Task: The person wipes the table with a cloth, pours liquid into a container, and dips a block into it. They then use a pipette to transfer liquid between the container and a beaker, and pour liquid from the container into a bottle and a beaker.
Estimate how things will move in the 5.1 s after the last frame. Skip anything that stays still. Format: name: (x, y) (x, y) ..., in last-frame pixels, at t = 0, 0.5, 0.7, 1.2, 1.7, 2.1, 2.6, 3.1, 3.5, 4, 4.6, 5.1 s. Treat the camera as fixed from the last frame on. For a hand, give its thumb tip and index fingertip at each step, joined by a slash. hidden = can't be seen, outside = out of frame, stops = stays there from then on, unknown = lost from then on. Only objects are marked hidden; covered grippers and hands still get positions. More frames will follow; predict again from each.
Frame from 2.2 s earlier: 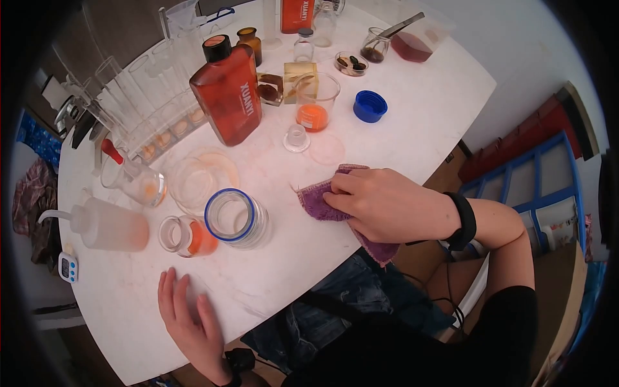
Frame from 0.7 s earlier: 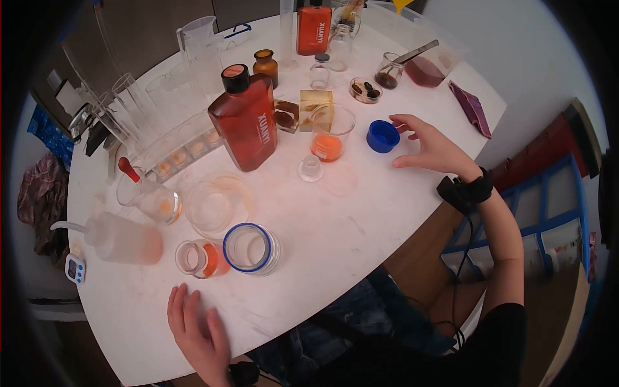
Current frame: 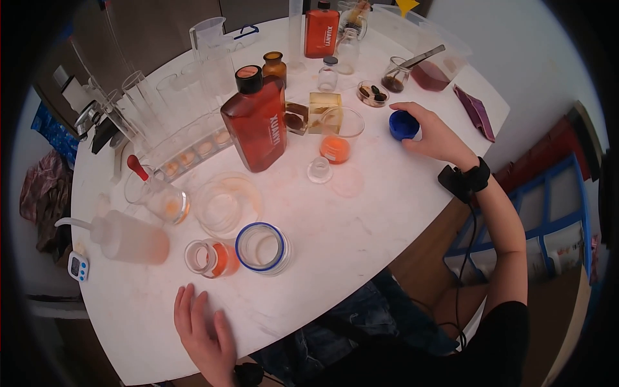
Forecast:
small beaker of orange liquid: (339, 137) (339, 137) (339, 137) (336, 139) (352, 139) (372, 126) stops
large red XUANYI bottle with black cap: (256, 122) (256, 122) (256, 122) (256, 122) (256, 122) (256, 122) (256, 124) (259, 124) (261, 108) outside outside outside
right hand: (407, 142)/(393, 107) (390, 134)/(388, 94) (355, 161)/(354, 108) (327, 156)/(347, 128) (349, 146)/(362, 125) (377, 131)/(403, 91) (264, 129)/(267, 80) (251, 142)/(253, 110) (249, 102)/(257, 84) outside outside outside

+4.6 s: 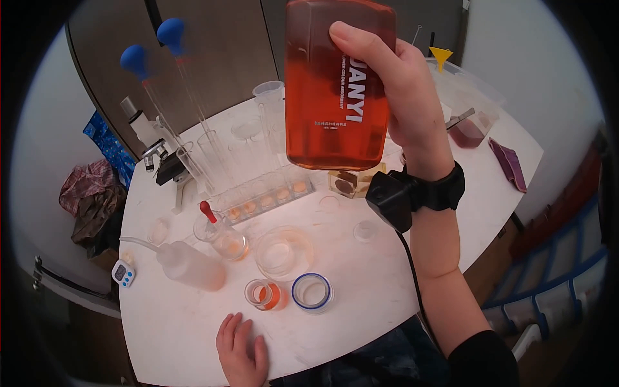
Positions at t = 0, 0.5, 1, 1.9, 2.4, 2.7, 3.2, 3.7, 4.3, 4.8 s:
large red XUANYI bottle with black cap: (339, 82) (336, 92) (339, 93) (337, 76) (349, 57) (355, 43) (362, 53) (444, 62) (391, 57) (367, 64)
right hand: (339, 34)/(323, 43) (330, 52)/(321, 51) (332, 65)/(324, 54) (318, 70)/(325, 42) (348, 38)/(344, 32) (384, 19)/(359, 14) (363, 32)/(356, 27) (434, 35)/(421, 31) (384, 33)/(387, 31) (346, 52)/(359, 43)

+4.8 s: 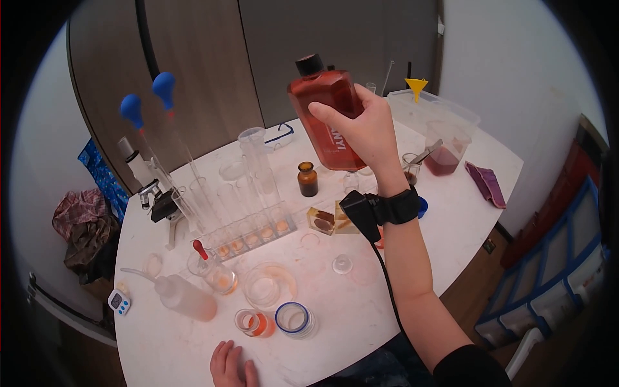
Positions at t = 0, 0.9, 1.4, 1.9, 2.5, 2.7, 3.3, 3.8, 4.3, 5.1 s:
purple cloth: (486, 184) (486, 184) (486, 184) (486, 184) (481, 182) (481, 182) (480, 182) (481, 184) (474, 178) (464, 183)
large red XUANYI bottle with black cap: (332, 117) (266, 164) (285, 158) (345, 143) (331, 148) (328, 151) (326, 167) (329, 173) stops
left hand: (247, 362)/(239, 348) (233, 91)/(235, 92) (275, 79)/(265, 89) (346, 89)/(336, 98) (332, 107)/(322, 112) (331, 112)/(321, 117) (333, 137)/(322, 139) (326, 146)/(317, 146) (318, 148)/(311, 124) (161, 353)/(154, 316)
right hand: (312, 109)/(326, 96) (255, 155)/(249, 130) (293, 145)/(272, 128) (497, 167)/(500, 164) (511, 207)/(507, 199) (509, 205)/(506, 200) (495, 199)/(496, 200) (500, 197)/(499, 194) (495, 189)/(496, 186) (469, 179)/(470, 179)

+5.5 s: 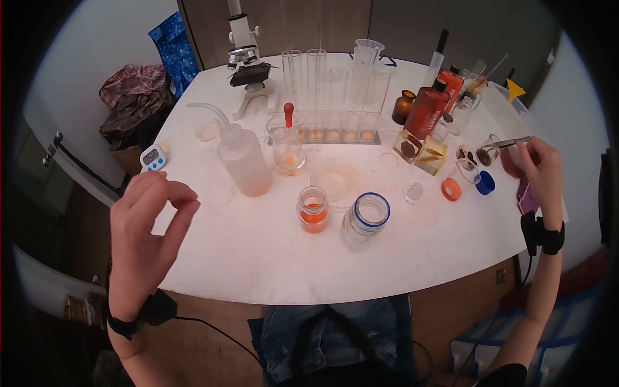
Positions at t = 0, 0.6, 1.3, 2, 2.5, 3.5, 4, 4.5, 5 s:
left hand: (187, 203)/(184, 200) (237, 200)/(228, 202) (267, 172)/(238, 176) (348, 207)/(317, 198) (338, 167)/(365, 135) (273, 165)/(277, 163) (268, 157)/(271, 157) (277, 202)/(264, 199) (323, 239)/(320, 201)
right hand: (518, 145)/(529, 157) (403, 134)/(409, 130) (417, 96)/(421, 97) (421, 96)/(426, 99) (431, 95)/(435, 93) (437, 100)/(440, 102) (435, 102)/(440, 104) (441, 102)/(444, 102) (448, 104)/(451, 104)

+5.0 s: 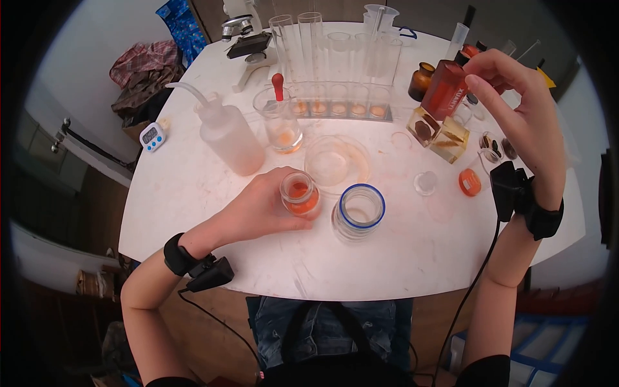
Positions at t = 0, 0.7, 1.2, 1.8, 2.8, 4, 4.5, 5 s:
small glass reagent bottle with orange liquid: (301, 194) (272, 154) (276, 140) (356, 97) (403, 130) (408, 132) stops
clear glass bottle with blue rim: (358, 214) (358, 214) (358, 214) (358, 214) (358, 214) (356, 217) (352, 214) (350, 180)
left hand: (310, 231)/(312, 186) (267, 189)/(286, 142) (288, 184)/(277, 129) (378, 133)/(358, 96) (401, 154)/(399, 133) (354, 258)/(357, 190) (358, 249)/(353, 196) (367, 227)/(361, 178)
right hand: (471, 78)/(475, 79) (477, 88)/(477, 79) (496, 93)/(494, 80) (531, 100)/(537, 88) (554, 115)/(563, 105) (557, 116)/(559, 99) stops

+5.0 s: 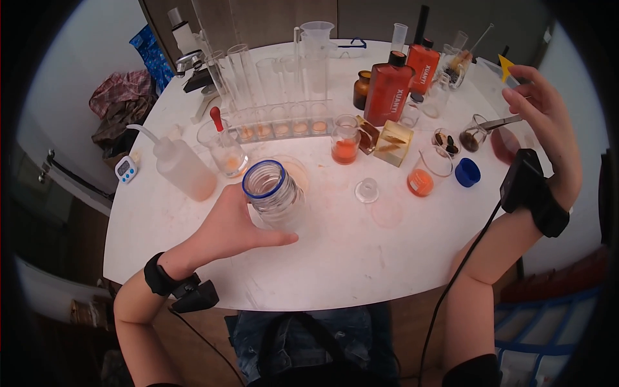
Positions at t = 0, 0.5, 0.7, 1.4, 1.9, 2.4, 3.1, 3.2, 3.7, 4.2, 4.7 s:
blue screw cap: (467, 172) (467, 172) (467, 172) (433, 88) (245, 92) (269, 114) (264, 114) (267, 113) (251, 105) (234, 113) (239, 108)
clear glass bottle with blue rim: (274, 196) (226, 208) (225, 219) (239, 126) (238, 123) (254, 146) (229, 174) (231, 172) (216, 168) (201, 177) (207, 173)
left hand: (293, 238)/(288, 193) (252, 248)/(237, 200) (251, 257)/(239, 202) (257, 161)/(243, 106) (244, 156)/(231, 117) (253, 181)/(250, 153) (201, 178)/(258, 172) (206, 177)/(258, 171) (183, 165)/(260, 161) (162, 164)/(250, 179) (180, 170)/(247, 187)
right hand: (505, 92)/(508, 75) (520, 104)/(524, 88) (482, 165)/(492, 137) (424, 115)/(427, 61) (257, 123)/(232, 66) (294, 133)/(248, 96) (286, 153)/(233, 101) (280, 151)/(240, 96) (271, 144)/(225, 88) (277, 155)/(212, 104) (260, 147)/(219, 87)

